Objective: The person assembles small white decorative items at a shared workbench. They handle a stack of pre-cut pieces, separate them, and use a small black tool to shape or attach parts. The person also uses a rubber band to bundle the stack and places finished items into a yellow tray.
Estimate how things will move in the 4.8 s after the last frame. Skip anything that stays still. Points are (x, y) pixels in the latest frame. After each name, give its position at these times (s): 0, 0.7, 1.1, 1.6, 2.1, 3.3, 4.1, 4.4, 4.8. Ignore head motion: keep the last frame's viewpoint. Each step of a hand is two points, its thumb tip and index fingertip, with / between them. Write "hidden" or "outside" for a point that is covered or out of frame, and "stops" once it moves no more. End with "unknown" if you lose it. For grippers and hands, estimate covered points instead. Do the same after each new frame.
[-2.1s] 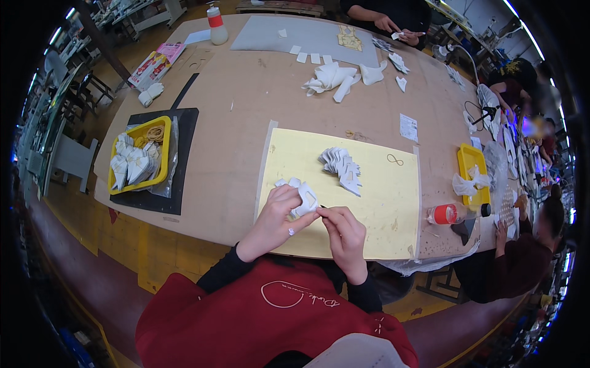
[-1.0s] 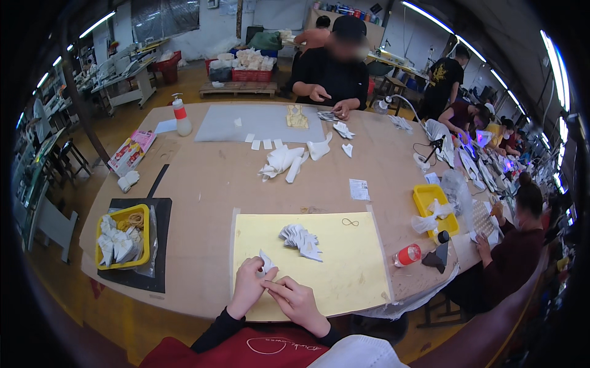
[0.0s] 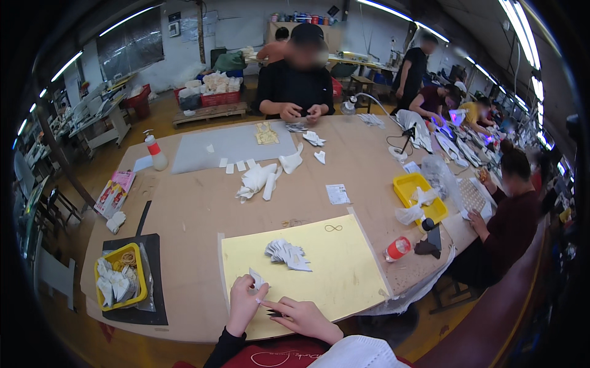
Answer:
black thread snips: (275, 314) (307, 299) (303, 294) (310, 296) hidden hidden (283, 296) stops
white cut piece with cutout: (257, 279) (283, 289) (279, 285) (276, 275) (273, 278) (266, 278) (265, 285) stops
left hand: (266, 286)/(256, 288) (288, 302)/(279, 296) (285, 299)/(281, 293) (282, 289)/(282, 284) (281, 294)/(277, 287) (270, 289)/(264, 281) (270, 300)/(270, 294) stops
right hand: (273, 319)/(263, 301) (292, 298)/(290, 292) (290, 294)/(289, 284) (300, 296)/(295, 281) (291, 295)/(283, 285) (277, 312)/(264, 303) (284, 300)/(278, 286) stops

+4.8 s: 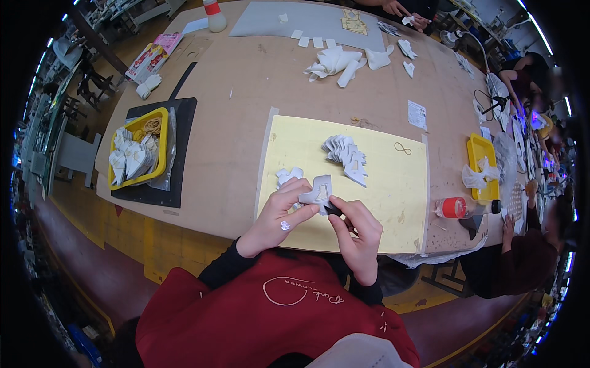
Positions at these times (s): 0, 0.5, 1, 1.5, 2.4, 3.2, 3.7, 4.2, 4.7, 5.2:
black thread snips: (334, 211) (335, 212) (335, 211) (354, 216) (338, 218) (337, 211) (381, 206) (377, 183) (368, 175) (383, 200)
white cut piece with cutout: (319, 192) (319, 194) (320, 195) (314, 190) hidden hidden (290, 191) (290, 191) (290, 191) hidden
white cut piece with cutout: hidden hidden hidden hidden hidden hidden (355, 173) (354, 171) (352, 166) (364, 189)
left hand: (317, 209)/(314, 205) (318, 211)/(315, 205) (318, 212)/(315, 206) (308, 204)/(302, 201) (327, 215)/(323, 212) (324, 210)/(319, 207) (216, 147)/(224, 146) (205, 150)/(207, 149) (241, 155)/(238, 141) (333, 205)/(335, 192)
right hand: (331, 217)/(333, 198) (331, 218)/(333, 198) (331, 218)/(333, 199) (341, 215)/(347, 197) (329, 219)/(332, 205) (331, 215)/(332, 201) (372, 205)/(376, 193) (360, 181)/(373, 158) (361, 175)/(367, 173) (368, 199)/(371, 192)

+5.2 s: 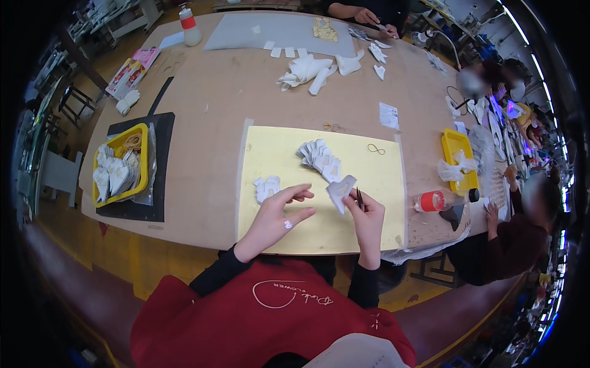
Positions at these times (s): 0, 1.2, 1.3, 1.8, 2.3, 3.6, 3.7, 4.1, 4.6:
black thread snips: (360, 200) (318, 216) (317, 215) (323, 213) (322, 226) hidden hidden (386, 275) (361, 290)
clear bottle with red label and black cap: (441, 200) (441, 200) (441, 200) (441, 200) (441, 200) (435, 205) (434, 214) (353, 251) (317, 268)
white cut piece with cutout: (340, 191) (292, 196) (293, 196) (295, 196) (300, 193) (268, 193) hidden hidden hidden
left hand: (310, 209)/(311, 196) (297, 212)/(302, 201) (298, 211)/(300, 201) (299, 212)/(301, 203) (299, 207)/(300, 193) (252, 184)/(250, 177) (274, 196)/(273, 187) (352, 271)/(362, 235) (305, 287)/(320, 269)
right hand: (345, 201)/(347, 193) (311, 221)/(313, 201) (311, 219)/(313, 199) (311, 219)/(310, 203) (318, 213)/(309, 202) (450, 193)/(463, 190) (447, 201)/(460, 200) (367, 253)/(385, 240) (336, 287)/(364, 262)

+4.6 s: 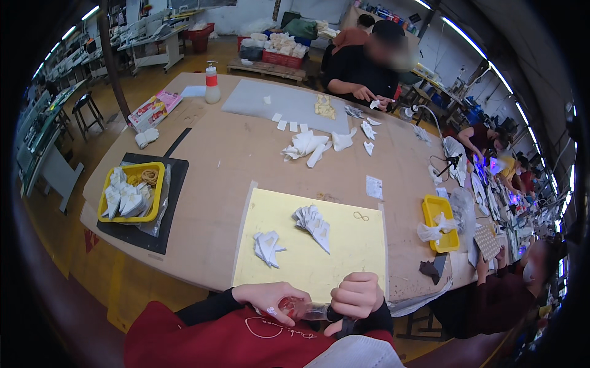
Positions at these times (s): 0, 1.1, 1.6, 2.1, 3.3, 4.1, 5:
black thread snips: (345, 329) (318, 328) hidden hidden (346, 267) stops
clear bottle with red label and black cap: (305, 311) (291, 309) (271, 304) (285, 279) (264, 236) (235, 225) (194, 235)
left hand: (293, 327)/(307, 313) (296, 316)/(299, 298) (287, 311)/(292, 282) (289, 300)/(288, 274) (278, 258)/(268, 237) (248, 230)/(243, 216) (211, 241)/(194, 221)
right hand: (322, 324)/(347, 302) (297, 306)/(303, 302) (256, 305)/(260, 302) (284, 264)/(288, 255) (268, 286)/(262, 280) (305, 279)/(308, 277) (384, 323)/(387, 323)

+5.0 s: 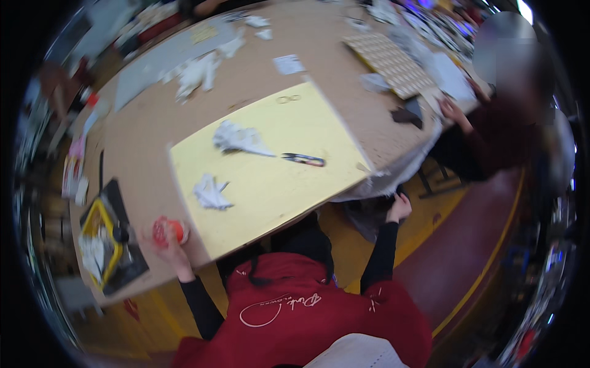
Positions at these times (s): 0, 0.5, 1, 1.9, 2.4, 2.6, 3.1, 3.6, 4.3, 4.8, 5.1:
clear bottle with red label and black cap: (157, 233) (163, 230) (168, 226) (178, 240) (176, 251) (173, 240) (172, 234) (173, 232) (146, 219) (139, 208) (148, 210)
fanned stack of white cut pieces: (240, 139) (240, 139) (240, 139) (284, 46) (274, 37) stops
small pile of white cut pieces: (211, 192) (211, 192) (211, 192) (211, 192) (211, 192) (210, 201) (219, 179) (235, 34) hidden hidden hidden
left hand: (170, 226)/(146, 221) (185, 226)/(150, 221) (193, 224)/(160, 221) (201, 234)/(170, 228) (203, 241)/(168, 235) (198, 233)/(165, 227) (195, 230)/(169, 225) (195, 229)/(170, 222) (178, 219)/(149, 213) (163, 210)/(143, 202) (171, 216)/(149, 210)
right hand: (397, 195)/(401, 193) (400, 200)/(403, 197) (301, 150)/(296, 108) (280, 40)/(295, 30) (225, 104)/(217, 94) (225, 202)/(202, 195) (222, 168)/(214, 160) (248, 27)/(256, 23) (353, 137)/(349, 128) (354, 125)/(355, 114) (356, 127)/(353, 119)

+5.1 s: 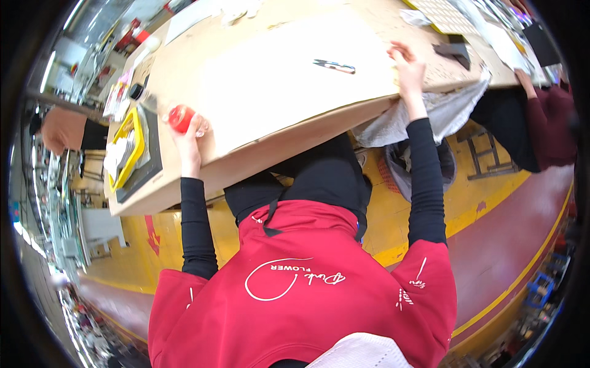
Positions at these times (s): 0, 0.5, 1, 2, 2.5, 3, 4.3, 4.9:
black thread snips: (335, 66) (335, 66) (335, 66) (335, 66) (335, 66) (303, 74) (309, 72) (309, 72)
clear bottle with red label and black cap: (170, 111) (169, 119) (175, 121) (188, 102) (186, 126) (185, 138) (182, 172) (209, 183)
left hand: (191, 118)/(172, 113) (197, 123)/(183, 115) (202, 126)/(184, 119) (211, 115)/(188, 104) (212, 130)/(188, 124) (211, 138)/(192, 135) (199, 154)/(189, 156) (228, 171)/(210, 159)
right hand: (389, 49)/(386, 41) (387, 54)/(389, 45) (394, 60)/(389, 56) (400, 52)/(396, 48) (385, 67)/(382, 60) (310, 86)/(305, 75) (314, 110)/(311, 85) (330, 123)/(324, 103)

